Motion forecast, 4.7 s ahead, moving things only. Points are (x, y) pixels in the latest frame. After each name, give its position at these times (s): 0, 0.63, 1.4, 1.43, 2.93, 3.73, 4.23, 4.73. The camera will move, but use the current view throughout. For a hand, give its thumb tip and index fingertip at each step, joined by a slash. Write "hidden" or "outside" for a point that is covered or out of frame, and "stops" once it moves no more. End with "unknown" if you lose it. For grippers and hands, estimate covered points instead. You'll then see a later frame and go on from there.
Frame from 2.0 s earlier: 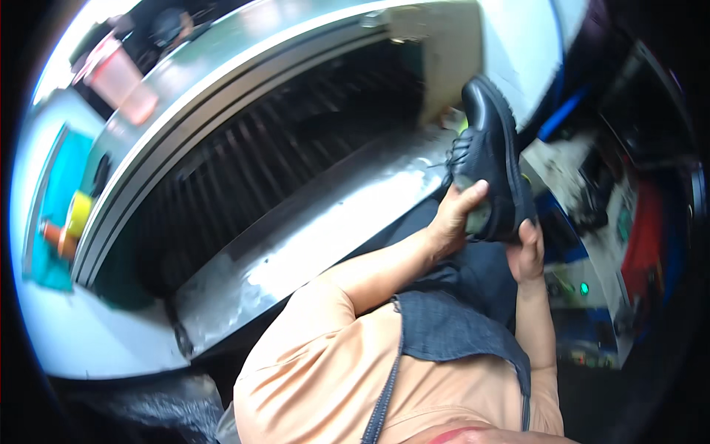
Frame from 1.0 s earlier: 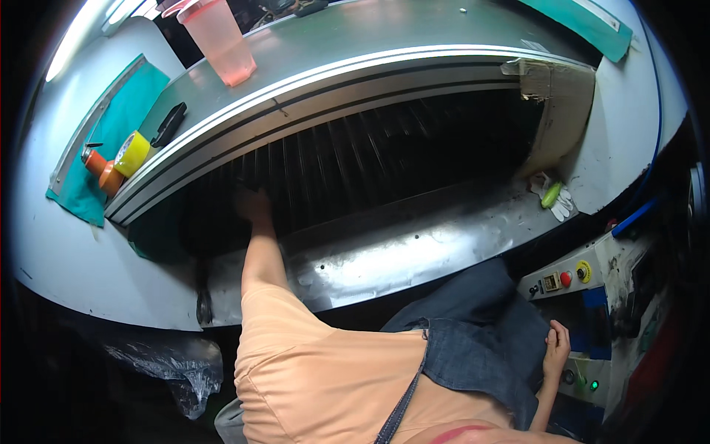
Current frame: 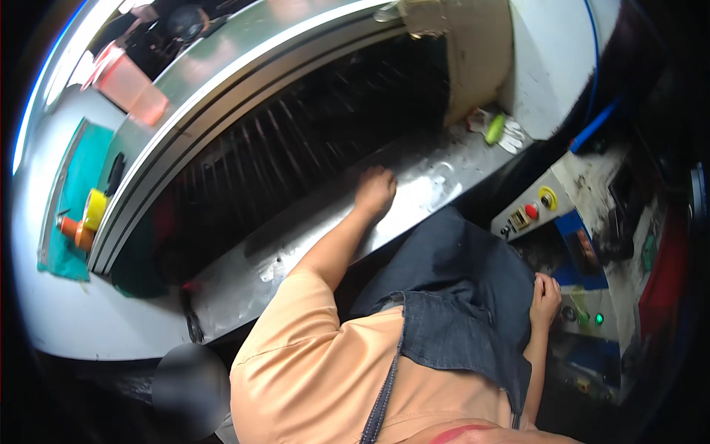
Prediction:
right hand: (540, 278)/(540, 276) (543, 282)/(542, 280) (554, 290)/(559, 275) (554, 291)/(560, 275) (556, 293)/(561, 276) (549, 288)/(556, 275) (545, 294)/(555, 276) (545, 296)/(556, 278)

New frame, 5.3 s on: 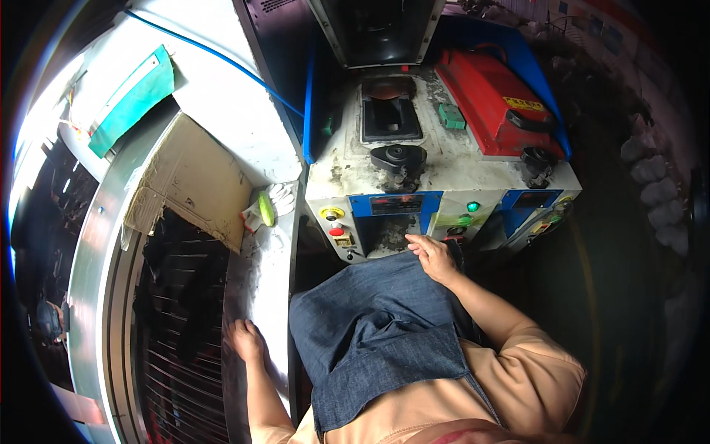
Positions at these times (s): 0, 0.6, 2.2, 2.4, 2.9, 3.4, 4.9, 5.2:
black leather shoe: hidden hidden hidden hidden (328, 275) (408, 168) (391, 122) (391, 122)
left hand: (248, 322)/(245, 325) (254, 320)/(250, 322) (165, 397)/(167, 394) (177, 405)/(175, 398) (315, 327)/(303, 267) (342, 202)/(344, 150) (307, 253)/(306, 252) (346, 231)/(347, 238)
right hand: (421, 251)/(409, 235) (426, 240)/(415, 230) (405, 249)/(399, 241) (391, 258)/(383, 249) (392, 214)/(338, 262) (498, 189)/(458, 170) (460, 197)/(453, 194) (458, 227)/(457, 223)

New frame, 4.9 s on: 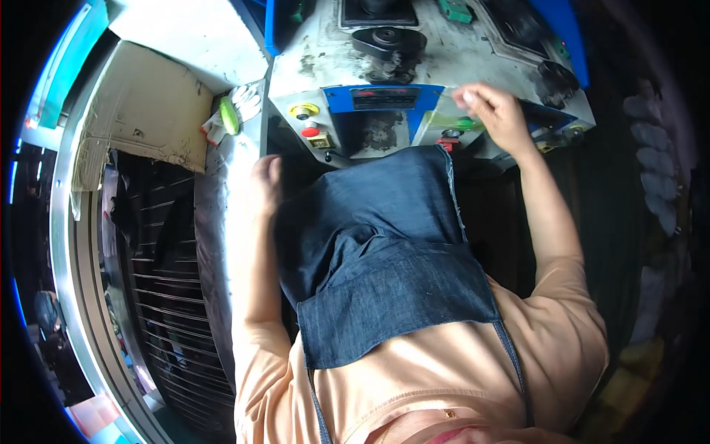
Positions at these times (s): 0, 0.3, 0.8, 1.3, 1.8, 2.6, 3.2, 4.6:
black leather shoe: (517, 22) (517, 22) (517, 22) (505, 11) (517, 7) (273, 149) (178, 360) hidden
left hand: (278, 161)/(277, 159) (322, 131)/(323, 139) (270, 172)/(266, 185) (253, 195)/(251, 203) (253, 197)/(252, 206) (261, 195)/(284, 161) (185, 354)/(188, 352) (258, 296)/(255, 301)
right hand: (465, 97)/(455, 92) (454, 130)/(454, 126) (500, 111)/(494, 107) (513, 20)/(531, 7) (535, 14)/(543, 4) (364, 183)/(326, 132) (388, 123)/(378, 124) (307, 156)/(311, 156)

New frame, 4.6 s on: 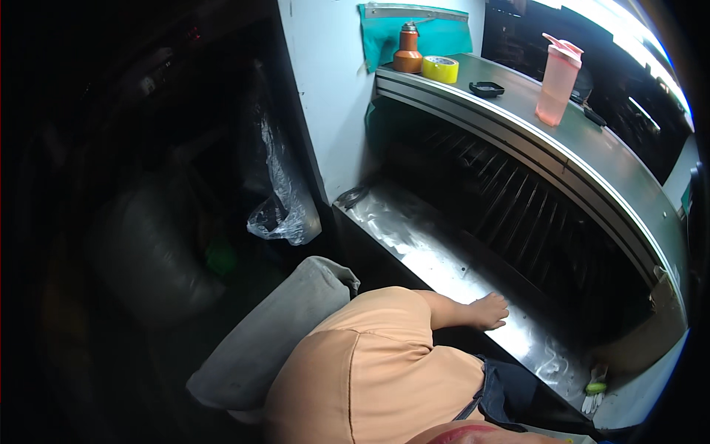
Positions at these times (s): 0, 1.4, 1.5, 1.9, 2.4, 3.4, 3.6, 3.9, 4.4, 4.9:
left hand: (501, 326)/(499, 318) (552, 427)/(541, 420) (551, 433)/(538, 424) (550, 431)/(542, 424) (558, 415)/(552, 412) (551, 382)/(547, 387) (550, 403)/(544, 417) (542, 368)/(540, 372) (538, 303)/(531, 300) (524, 310)/(522, 304)
right hand: (528, 417)/(525, 419) (517, 428)/(517, 428) (516, 429)/(516, 430) (515, 431)/(515, 431) (514, 432)/(514, 433) (512, 433)/(513, 433) (511, 434)/(512, 435) (511, 435)/(511, 435) stops

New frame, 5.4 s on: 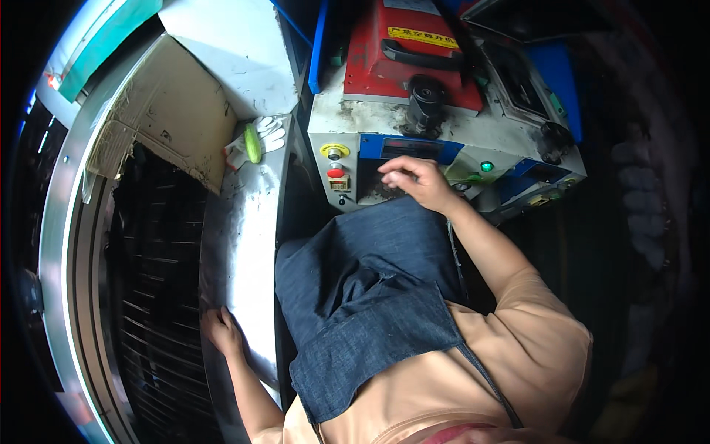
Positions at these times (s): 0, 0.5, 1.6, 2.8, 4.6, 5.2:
left hand: (222, 308)/(221, 316) (229, 302)/(224, 305) (228, 303)/(224, 306) (225, 307)/(222, 311) (146, 354)/(144, 355) (151, 343)/(151, 345)
right hand: (391, 176)/(384, 170) (408, 203)/(406, 203) (408, 203)/(407, 203) (407, 209)/(408, 209) (400, 208)/(403, 207) (395, 216)/(399, 215)

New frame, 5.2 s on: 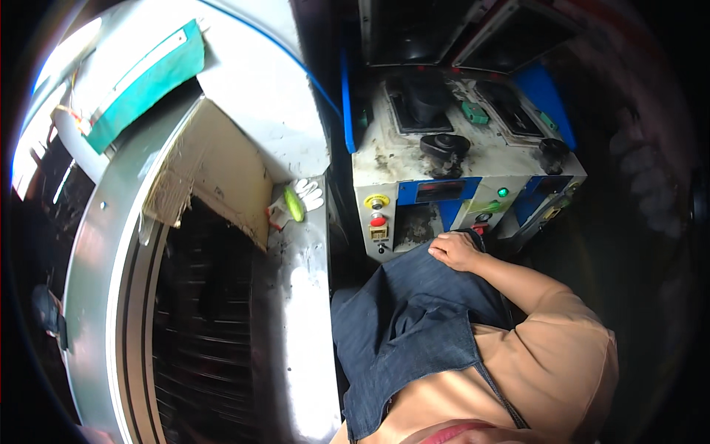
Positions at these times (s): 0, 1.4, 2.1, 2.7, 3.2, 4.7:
black leather shoe: hidden (537, 136) (502, 107) (524, 112) (524, 112) hidden
left hand: (191, 397)/(189, 399) (402, 228)/(398, 211) (300, 307)/(286, 299) (365, 248)/(360, 244) (482, 216)/(483, 221) (290, 308)/(284, 314)
right hand: (432, 251)/(434, 250) (578, 170)/(562, 157) (512, 117)/(510, 93) (539, 132)/(537, 117) (554, 209)/(556, 211) (459, 262)/(462, 262)

